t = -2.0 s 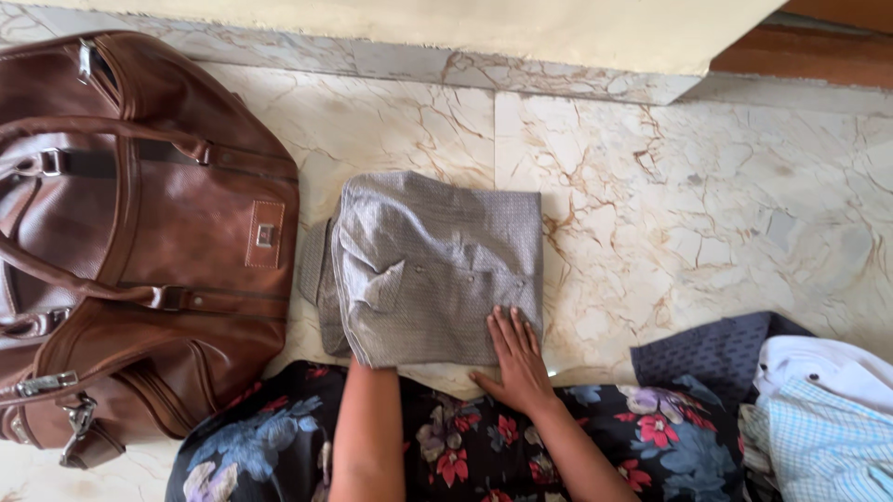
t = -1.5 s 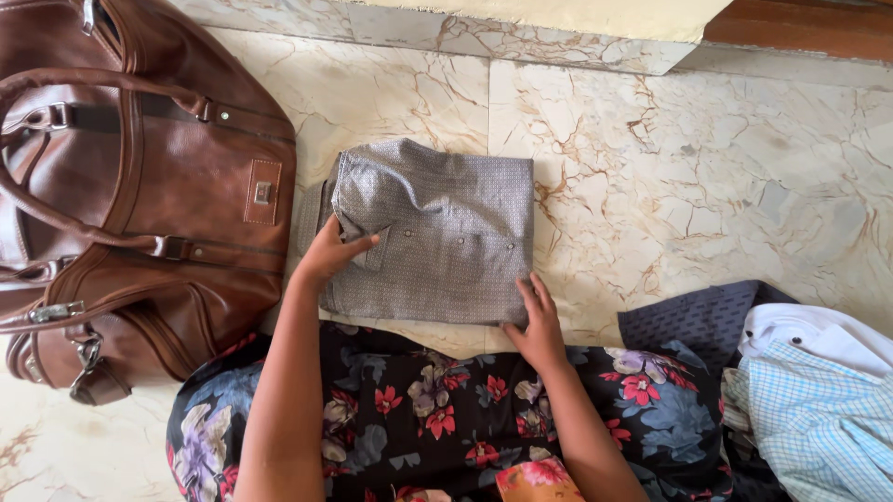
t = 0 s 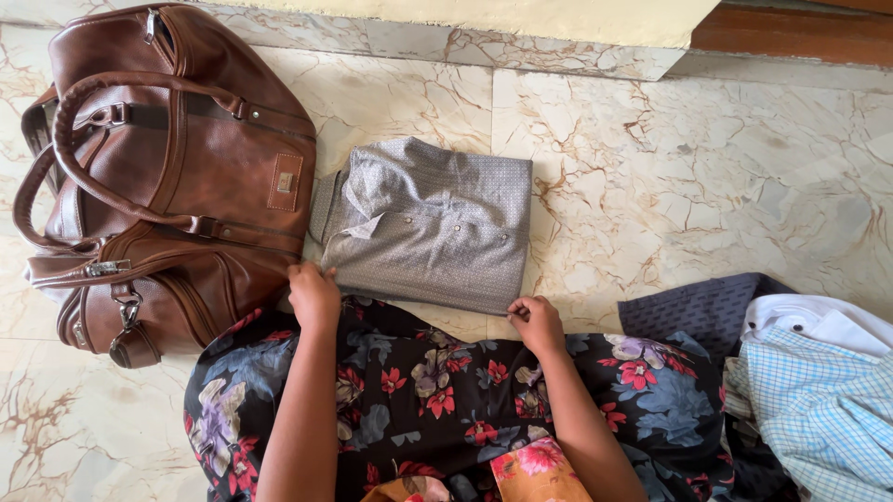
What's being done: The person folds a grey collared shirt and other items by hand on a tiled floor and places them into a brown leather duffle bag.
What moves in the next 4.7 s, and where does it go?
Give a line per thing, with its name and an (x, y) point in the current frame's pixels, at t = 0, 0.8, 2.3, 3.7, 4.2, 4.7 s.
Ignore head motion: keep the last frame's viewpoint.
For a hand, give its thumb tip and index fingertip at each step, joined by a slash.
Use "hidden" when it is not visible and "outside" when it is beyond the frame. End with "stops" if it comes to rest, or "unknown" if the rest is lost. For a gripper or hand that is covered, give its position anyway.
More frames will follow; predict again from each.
grey collared shirt: (424, 229) (428, 231) (425, 224) (415, 221) (437, 236) (472, 232)
left hand: (333, 269)/(319, 275) (365, 249)/(336, 234) (364, 135)/(349, 124) (405, 161)/(398, 148) (487, 240)/(470, 213) (533, 240)/(520, 207)
right hand: (511, 318)/(513, 311) (504, 319)/(511, 312) (455, 280)/(482, 246) (454, 276)/(480, 245) (499, 283)/(517, 250) (540, 242)/(554, 216)

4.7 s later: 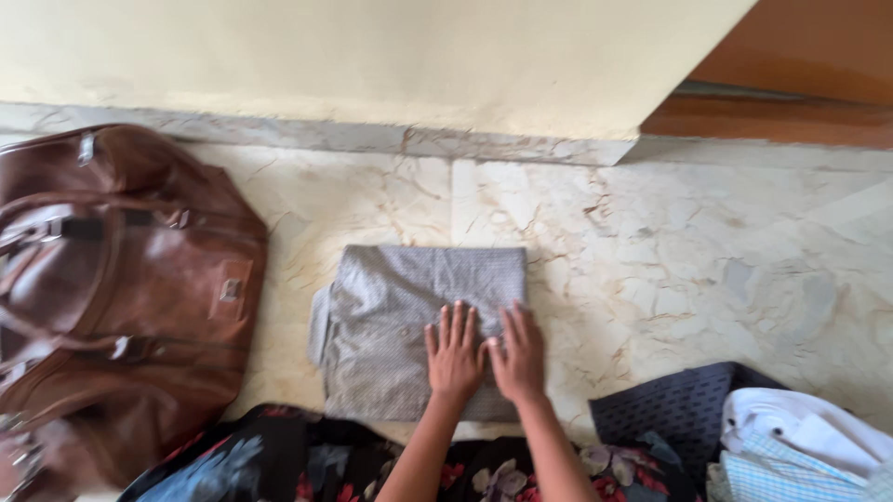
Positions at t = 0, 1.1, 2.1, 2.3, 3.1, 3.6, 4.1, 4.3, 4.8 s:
grey collared shirt: (423, 332) (416, 336) (408, 332) (407, 335) (368, 331) (353, 332) (356, 336) stops
left hand: (486, 338)/(470, 304) (377, 314)/(362, 287) (424, 379)/(410, 345) (421, 384)/(413, 349) (368, 409)/(383, 386) (373, 425)/(387, 409) (384, 420)/(392, 407) (389, 425)/(399, 416) (397, 428)/(396, 420)
right hand: (495, 338)/(508, 309) (473, 287)/(489, 256) (495, 376)/(515, 368) (484, 372)/(491, 361) (395, 360)/(399, 338) (274, 422)/(279, 377) (322, 391)/(323, 346) (321, 368)/(331, 326) (378, 327)/(403, 302)

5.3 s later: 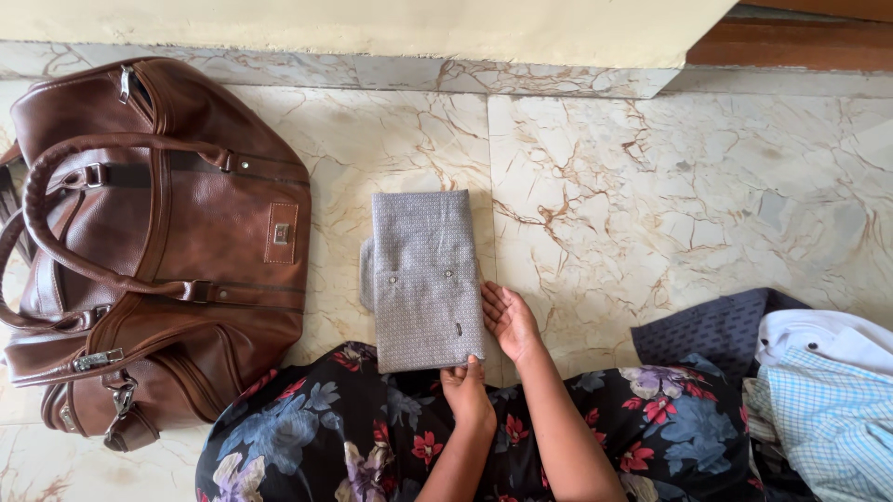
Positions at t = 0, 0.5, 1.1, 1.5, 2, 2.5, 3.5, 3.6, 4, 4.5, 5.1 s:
grey collared shirt: (426, 282) (462, 308) (504, 274) (499, 280) (503, 291) (503, 289) (507, 288) (508, 289) (507, 290) (506, 296) (516, 293)
left hand: (474, 358)/(461, 351) (502, 387)/(497, 380) (486, 368)/(476, 359) (416, 305)/(406, 299) (426, 323)/(421, 329) (426, 304)/(430, 302) (447, 313)/(444, 300) (455, 314)/(451, 303) (444, 312)/(441, 304) (438, 312)/(433, 310) (439, 321)/(434, 317)
right hand: (507, 288)/(487, 284) (499, 290)/(475, 297) (516, 322)/(475, 296) (559, 304)/(562, 289) (576, 288)/(583, 287) (581, 276)/(573, 272) (568, 283)/(571, 275) (561, 287)/(568, 280) (557, 291)/(565, 289) (573, 292)/(579, 295) (617, 275)/(617, 274)

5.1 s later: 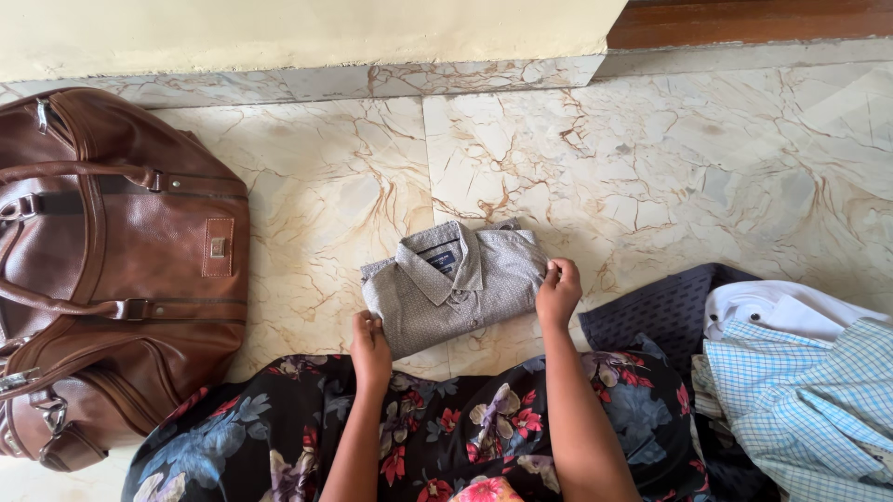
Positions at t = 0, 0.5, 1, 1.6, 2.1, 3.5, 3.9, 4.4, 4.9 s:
grey collared shirt: (452, 287) (443, 291) (439, 291) (443, 290) (446, 290) (437, 295) (434, 295) stops
left hand: (377, 320)/(373, 316) (358, 316)/(355, 313) (349, 315)/(344, 313) (353, 310)/(356, 306) (357, 310)/(357, 309) (347, 314)/(347, 314) (376, 321)/(354, 311) (486, 363)/(494, 326) (489, 356)/(493, 319)
right hand: (552, 262)/(552, 261) (539, 259)/(537, 257) (524, 255)/(527, 255) (549, 319)/(552, 305) (541, 309)/(543, 296) (551, 300)/(550, 295) (535, 322)/(532, 317) (528, 321)/(528, 317) (523, 334)/(520, 323)

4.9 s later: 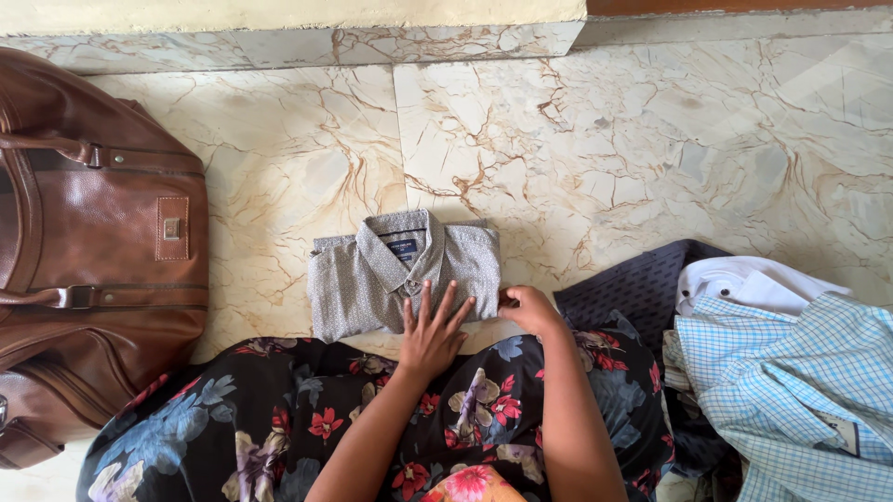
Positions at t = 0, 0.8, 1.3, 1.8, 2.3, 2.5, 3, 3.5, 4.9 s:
grey collared shirt: (405, 276) (402, 279) (400, 276) (402, 280) (398, 275) (399, 270) stops
left hand: (467, 334)/(471, 297) (477, 320)/(471, 282) (475, 319)/(469, 280) (473, 321)/(467, 281) (467, 325)/(460, 284) (452, 326)/(448, 285) (336, 310)/(313, 317) (303, 275)/(296, 277) (283, 285)/(256, 256)
right hand: (501, 313)/(499, 302) (487, 307)/(491, 297) (487, 292)/(490, 287) (507, 262)/(521, 263) (469, 232)/(468, 235) (473, 216)/(475, 224) (473, 216)/(475, 221) (475, 217)/(479, 219) (422, 262)/(432, 227)

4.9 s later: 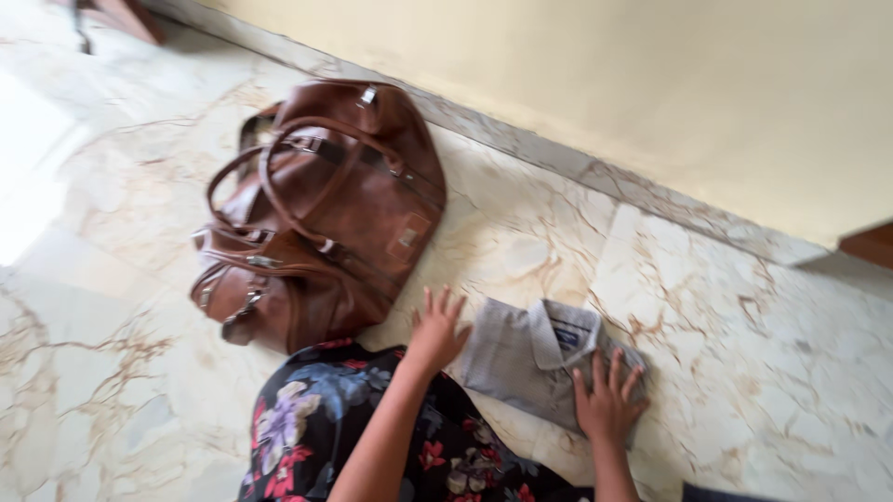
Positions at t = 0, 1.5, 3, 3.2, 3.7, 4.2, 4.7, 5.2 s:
grey collared shirt: (553, 363) (591, 231) (311, 247) (324, 232) (374, 222) (389, 206) (398, 185) (415, 202)
brown leather duffle bag: (321, 220) (345, 232) (326, 198) (329, 200) (327, 203) (327, 199) (320, 202) (313, 196)
left hand: (469, 328)/(462, 295) (340, 260)/(331, 252) (214, 233)/(217, 227) (216, 231)/(219, 227) (211, 221)/(217, 222) (217, 219)/(224, 220) (228, 209)/(228, 210) (226, 205)/(228, 206)
right hand: (574, 374)/(598, 349) (626, 223)/(642, 238) (371, 193)/(374, 190) (411, 192)/(424, 195) (421, 215)/(423, 215) (439, 176)/(434, 173) (340, 232)/(358, 216) (348, 228)/(350, 223)

